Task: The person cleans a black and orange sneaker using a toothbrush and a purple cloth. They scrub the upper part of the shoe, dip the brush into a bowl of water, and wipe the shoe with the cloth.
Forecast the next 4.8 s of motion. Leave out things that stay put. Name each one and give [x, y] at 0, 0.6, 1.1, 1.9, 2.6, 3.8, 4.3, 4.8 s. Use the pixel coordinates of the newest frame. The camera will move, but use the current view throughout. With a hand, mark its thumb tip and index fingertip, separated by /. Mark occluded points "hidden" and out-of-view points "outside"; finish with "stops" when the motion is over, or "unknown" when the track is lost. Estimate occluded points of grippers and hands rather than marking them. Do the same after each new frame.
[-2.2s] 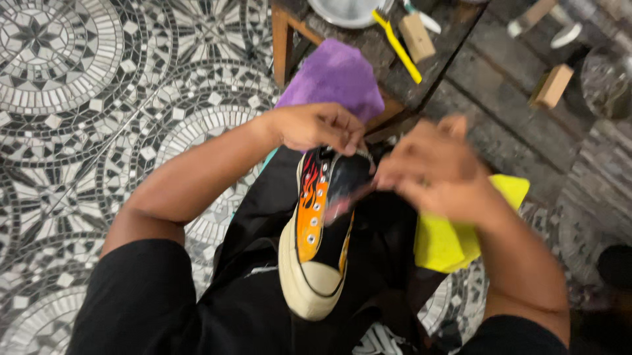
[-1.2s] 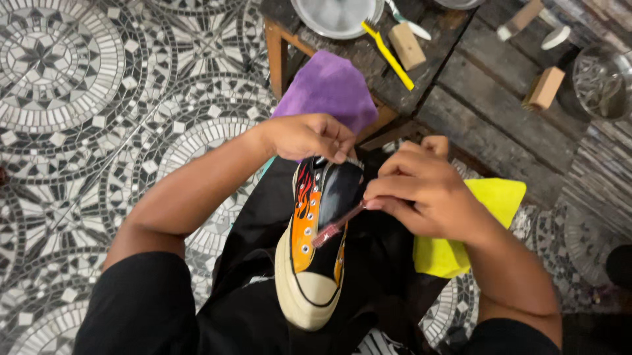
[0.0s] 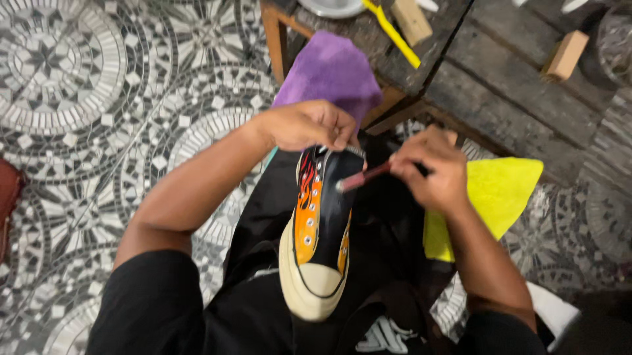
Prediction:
red toothbrush: [385, 168] [382, 167] [375, 146] [370, 178] [380, 183] [374, 172] [377, 176] [444, 133]
left hand: [345, 149]/[345, 146] [347, 149]/[346, 149] [335, 150]/[333, 148] [335, 144]/[326, 145] [335, 145]/[330, 145] [353, 139]/[351, 152] [352, 137]/[350, 149] [356, 129]/[353, 145]
right hand: [390, 164]/[393, 165] [397, 160]/[391, 165] [392, 129]/[395, 147] [385, 153]/[388, 156] [390, 177]/[390, 183] [386, 166]/[385, 170] [390, 170]/[387, 172] [450, 135]/[452, 132]

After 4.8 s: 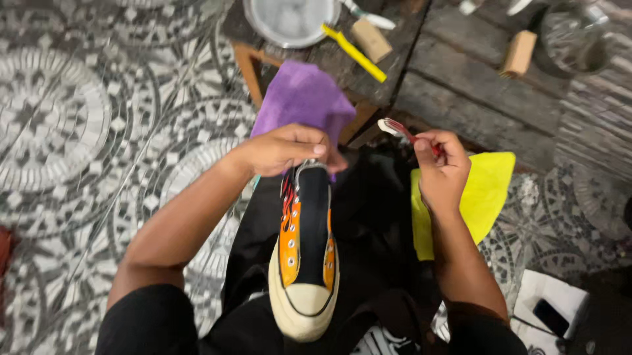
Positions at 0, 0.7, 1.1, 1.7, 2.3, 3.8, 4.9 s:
black and orange sneaker: [307, 250] [303, 236] [304, 235] [304, 234] [305, 237] [312, 248] [309, 250]
red toothbrush: [413, 139] outside outside outside outside [385, 145] [367, 162]
left hand: [325, 148]/[325, 163] [318, 145]/[330, 165] [317, 144]/[328, 164] [319, 143]/[327, 151] [323, 150]/[333, 159] [310, 187]/[329, 175] [304, 204]/[315, 188]
right hand: [419, 140]/[420, 137] outside outside outside/[415, 6] outside/[412, 13] [412, 138]/[399, 129] [375, 156]/[378, 152]

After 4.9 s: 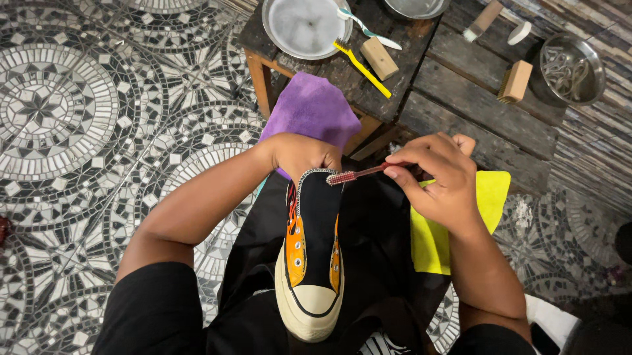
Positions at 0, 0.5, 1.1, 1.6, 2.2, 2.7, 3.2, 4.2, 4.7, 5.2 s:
red toothbrush: [376, 170] [374, 165] [355, 171] [359, 149] [367, 168] [361, 164] [336, 182] [364, 145] [346, 166] [348, 164]
left hand: [310, 208]/[321, 194] [322, 212]/[328, 199] [326, 202]/[321, 194] [312, 202]/[317, 190] [326, 161]/[326, 165] [330, 167]/[320, 168] [317, 173]/[314, 175] [301, 163]/[307, 165] [289, 164]/[315, 171] [289, 166]/[314, 176]
right hand: [385, 165]/[388, 161] [385, 163]/[386, 157] [366, 170]/[370, 169] [379, 142]/[378, 142] [379, 164]/[382, 164] [371, 158]/[375, 158] [346, 175]/[348, 178] [381, 139]/[382, 137] [355, 160]/[353, 161] [356, 161]/[357, 159]

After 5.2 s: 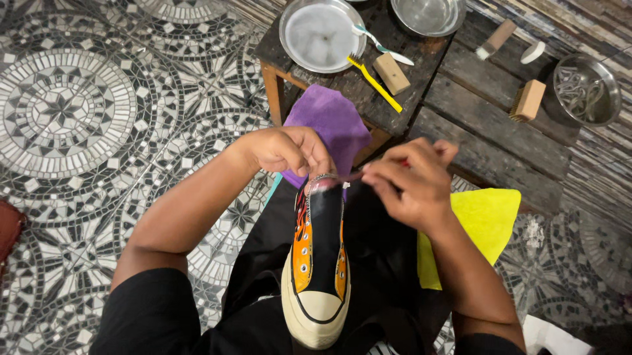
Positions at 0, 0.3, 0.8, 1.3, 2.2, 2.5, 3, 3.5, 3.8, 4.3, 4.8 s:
red toothbrush: [357, 177] [366, 162] [369, 164] [363, 182] [359, 189] [360, 191] [368, 171] [368, 166] [384, 158] [358, 194] [358, 187]
left hand: [299, 176]/[323, 187] [298, 173]/[325, 184] [318, 169]/[324, 180] [334, 177]/[332, 186] [331, 172]/[331, 182] [331, 173]/[328, 183] [329, 170]/[332, 179] [321, 156]/[329, 175] [318, 174]/[337, 184] [327, 173]/[325, 183] [330, 167]/[329, 177]
right hand: [365, 174]/[366, 173] [379, 163]/[379, 160] [382, 163]/[384, 164] [372, 177]/[374, 178] [373, 188]/[378, 191] [369, 192]/[378, 193] [378, 173]/[379, 168] [376, 168]/[377, 162] [392, 160]/[395, 156] [364, 189]/[367, 188] [363, 185]/[363, 181]

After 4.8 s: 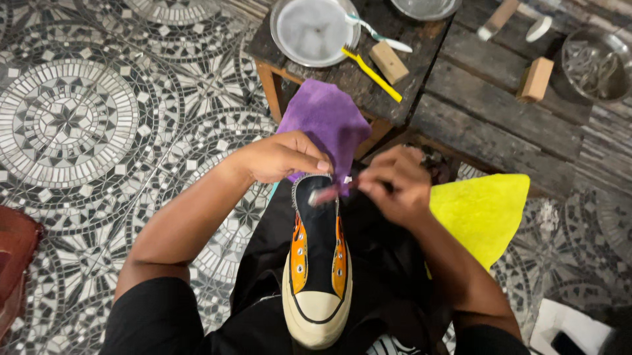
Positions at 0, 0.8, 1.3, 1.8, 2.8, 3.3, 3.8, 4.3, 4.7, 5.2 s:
red toothbrush: [354, 184] [364, 166] [379, 162] [369, 170] [383, 163] [367, 175] [372, 181] [376, 161] [380, 176] [368, 199]
left hand: [326, 166]/[325, 175] [311, 195]/[328, 185] [334, 175]/[321, 187] [323, 169]/[321, 180] [311, 193]/[332, 183] [323, 178]/[328, 181] [314, 191]/[329, 190] [319, 185]/[330, 185] [324, 181]/[328, 184] [328, 177]/[325, 187]
right hand: [360, 183]/[360, 178] [374, 164]/[374, 161] [381, 160]/[385, 155] [373, 168]/[375, 164] [393, 165]/[394, 160] [374, 171]/[374, 169] [377, 178]/[379, 172] [385, 162]/[387, 155] [386, 176]/[387, 168] [376, 193]/[377, 190]

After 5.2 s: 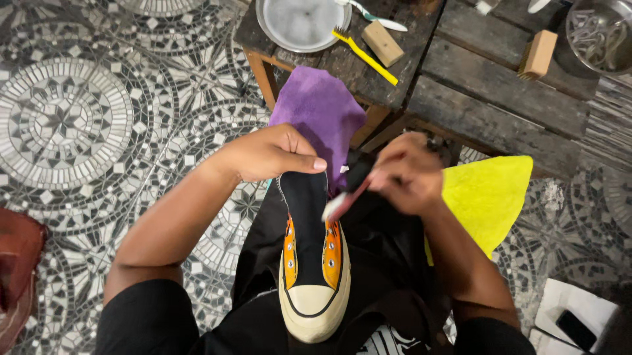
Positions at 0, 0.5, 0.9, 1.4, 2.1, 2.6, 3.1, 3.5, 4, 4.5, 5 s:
red toothbrush: [361, 188] [364, 162] [375, 160] [356, 173] [342, 218] [338, 214] [344, 215] [362, 176] [367, 167] [371, 156] [368, 161]
right hand: [370, 182]/[371, 179] [371, 160]/[372, 154] [381, 159]/[382, 151] [367, 171]/[368, 165] [349, 211]/[351, 207] [348, 207]/[347, 208] [357, 200]/[359, 198] [369, 176]/[372, 172] [379, 164]/[390, 177] [373, 154]/[377, 149] [368, 159]/[369, 156]

